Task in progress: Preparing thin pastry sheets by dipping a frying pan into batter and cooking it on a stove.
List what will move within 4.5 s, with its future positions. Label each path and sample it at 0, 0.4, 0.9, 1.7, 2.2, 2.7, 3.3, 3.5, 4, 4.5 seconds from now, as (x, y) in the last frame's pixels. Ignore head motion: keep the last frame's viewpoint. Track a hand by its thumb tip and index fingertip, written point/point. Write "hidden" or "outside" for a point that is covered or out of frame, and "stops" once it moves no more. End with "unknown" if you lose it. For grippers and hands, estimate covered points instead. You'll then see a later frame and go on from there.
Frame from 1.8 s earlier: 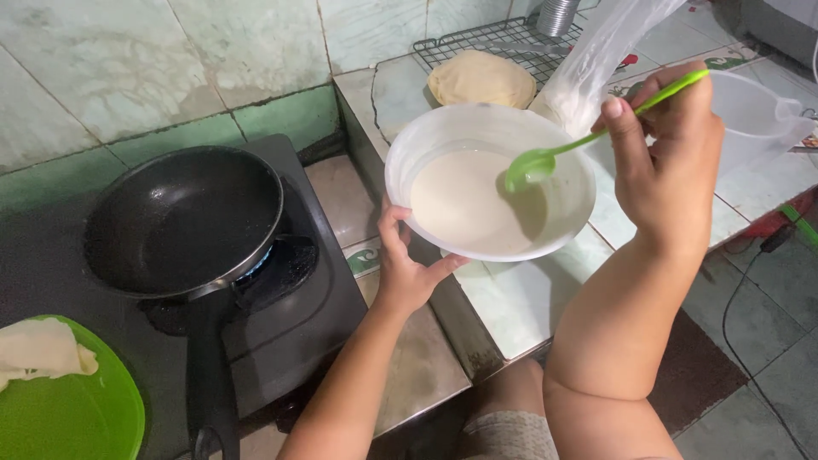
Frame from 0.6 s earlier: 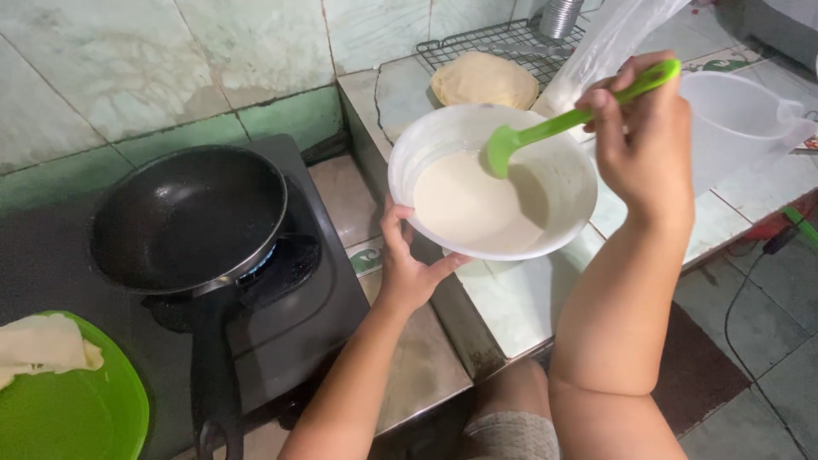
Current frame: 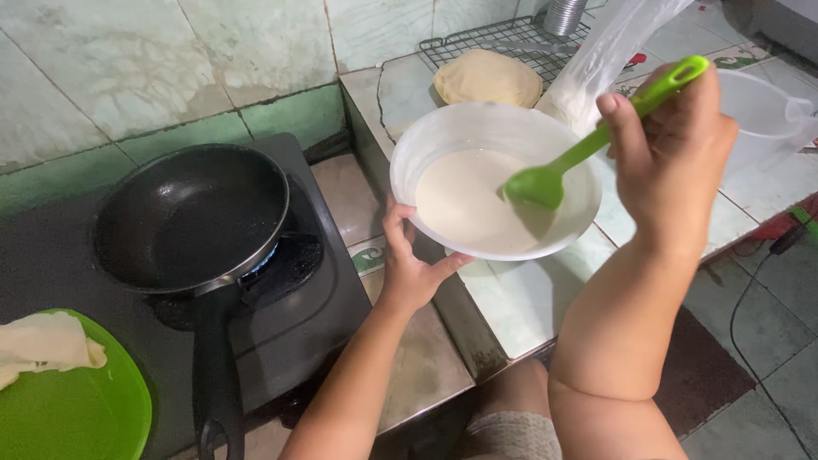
green plastic ladle: (585, 147) (544, 160) (479, 159) (455, 173) (515, 199) (530, 151) (467, 157) (487, 163) (540, 157) (521, 143)
left hand: (468, 255)/(413, 205) (467, 256)/(412, 204) (467, 255)/(413, 206) (467, 254)/(412, 205) (467, 255)/(412, 206) (468, 254)/(413, 205) (467, 254)/(414, 206) (466, 254)/(411, 205) (457, 253)/(411, 198) (429, 210)/(407, 174)
right hand: (609, 92)/(644, 95) (536, 109)/(563, 104) (461, 156)/(480, 149) (452, 193)/(463, 182) (570, 196)/(561, 202) (528, 121)/(540, 133) (467, 160)/(472, 157) (515, 143)/(505, 150) (562, 91)/(552, 113) (525, 104)/(524, 116)

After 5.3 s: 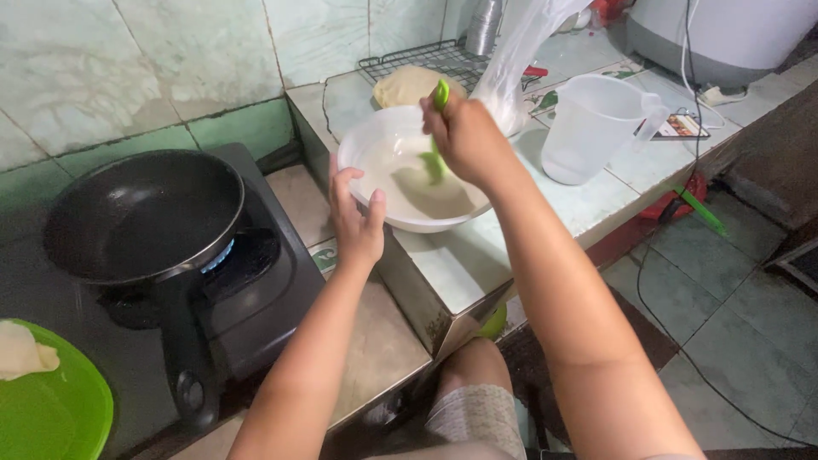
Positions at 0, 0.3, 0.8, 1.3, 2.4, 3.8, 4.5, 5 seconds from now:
green plastic ladle: (437, 138) (432, 147) (438, 148) (471, 144) (428, 153) (423, 168) (444, 177) (417, 166)
left hand: (377, 193)/(356, 170) (376, 190)/(357, 168) (368, 189)/(350, 161) (369, 189)/(353, 161) (366, 187)/(353, 163) (359, 186)/(348, 164) stops
right hand: (421, 105)/(426, 120) (422, 91)/(430, 124) (445, 88)/(441, 133) (474, 86)/(474, 131) (428, 144)/(436, 152) (430, 157)/(433, 168) (454, 149)/(455, 165) (430, 150)/(431, 161)

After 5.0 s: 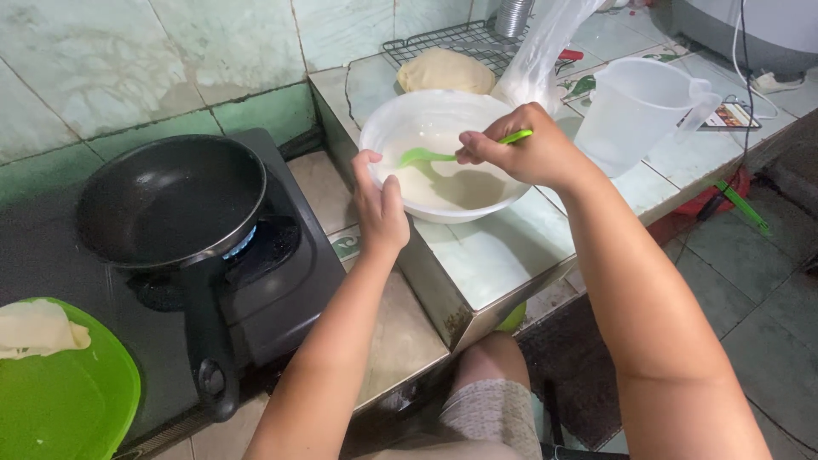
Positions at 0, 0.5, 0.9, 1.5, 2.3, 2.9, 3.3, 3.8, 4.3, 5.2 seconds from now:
green plastic ladle: (451, 157) (495, 164) (468, 143) (481, 172) (481, 127) (441, 137) (464, 162) (463, 140) (446, 129) (454, 160)
right hand: (466, 141)/(465, 152) (495, 142)/(499, 157) (468, 134)/(470, 146) (458, 143)/(470, 165) (484, 81)/(480, 115) (459, 91)/(447, 129) (494, 99)/(479, 138) (488, 118)/(481, 134) (457, 142)/(459, 138) (438, 114)/(452, 151)

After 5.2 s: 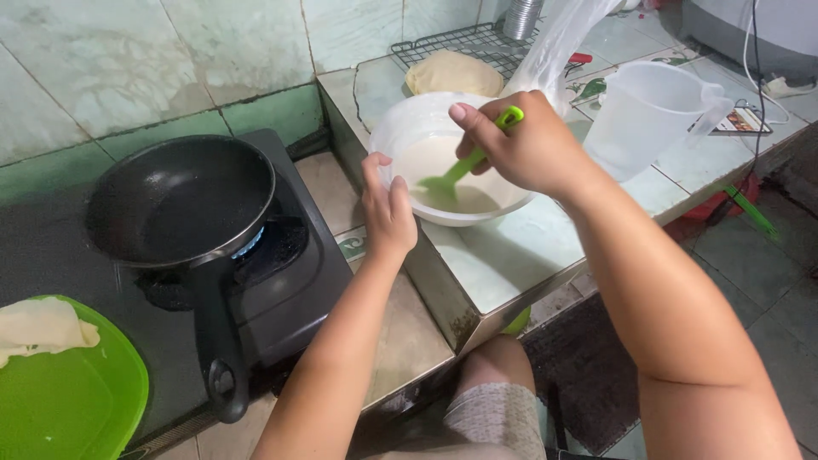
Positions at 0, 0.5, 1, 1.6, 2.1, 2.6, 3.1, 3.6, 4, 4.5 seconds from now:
green plastic ladle: (467, 164) (459, 142) (498, 170) (491, 132) (527, 174) (531, 139) (543, 109) (487, 149) (502, 171) (481, 142)
right hand: (452, 118)/(464, 154) (460, 98)/(462, 133) (493, 119)/(499, 152) (496, 94)/(497, 121) (581, 114)/(557, 152) (615, 70)/(583, 113) (625, 45)/(588, 93) (497, 115)/(492, 144) (513, 120)/(509, 152) (490, 119)/(495, 134)

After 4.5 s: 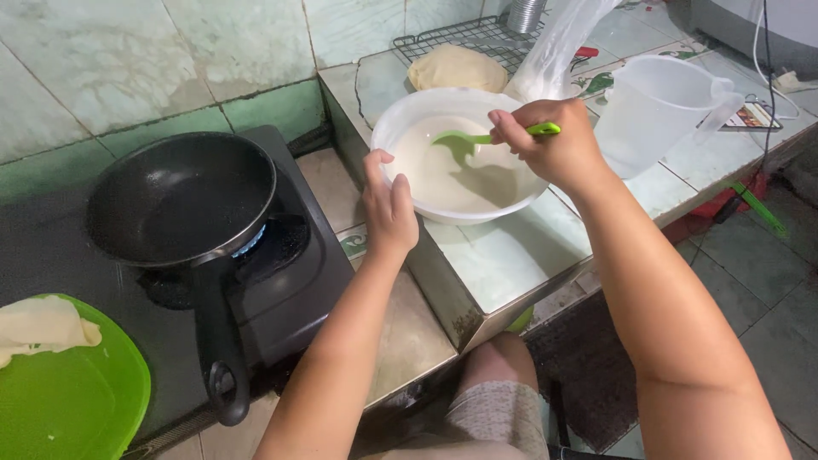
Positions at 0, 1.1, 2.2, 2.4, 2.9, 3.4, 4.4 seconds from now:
green plastic ladle: (486, 139) (543, 113) (480, 162) (507, 175) (479, 142) (541, 159) (544, 92)
right hand: (494, 116)/(499, 132) (619, 50)/(594, 90) (499, 126)/(492, 152) (517, 134)/(515, 159) (491, 123)/(493, 137) (571, 103)/(556, 139) (610, 41)/(579, 91)

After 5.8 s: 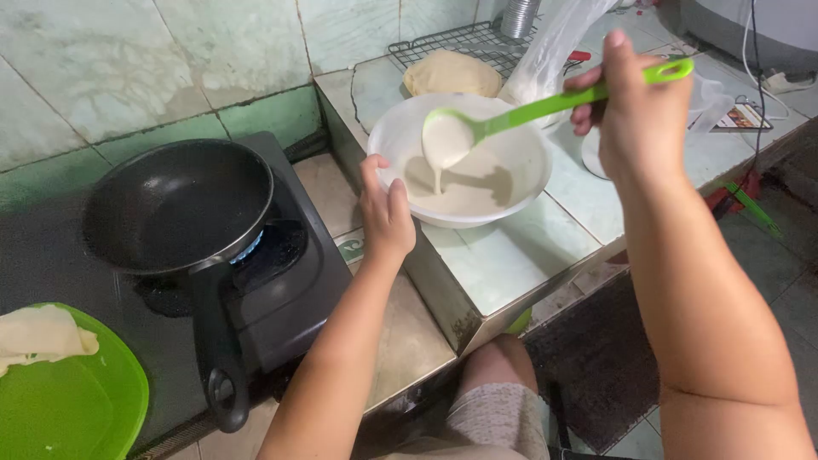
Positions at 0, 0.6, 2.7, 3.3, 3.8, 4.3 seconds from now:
green plastic ladle: (541, 109) (498, 123) (490, 156) stops
white plastic batter bowl: (459, 160) (458, 159) (469, 147) stops
green plastic plate: (60, 387) (60, 387) (60, 387) (60, 387) (91, 396) (88, 419)
torn pastry scraps: (43, 336) (43, 336) (43, 336) (43, 336) (48, 319) (33, 335)
left hand: (395, 181)/(386, 161) (395, 182)/(386, 161) (256, 453)/(254, 438) outside outside outside
right hand: (616, 39)/(591, 85) (516, 110)/(520, 120) (589, 137)/(580, 141) unknown

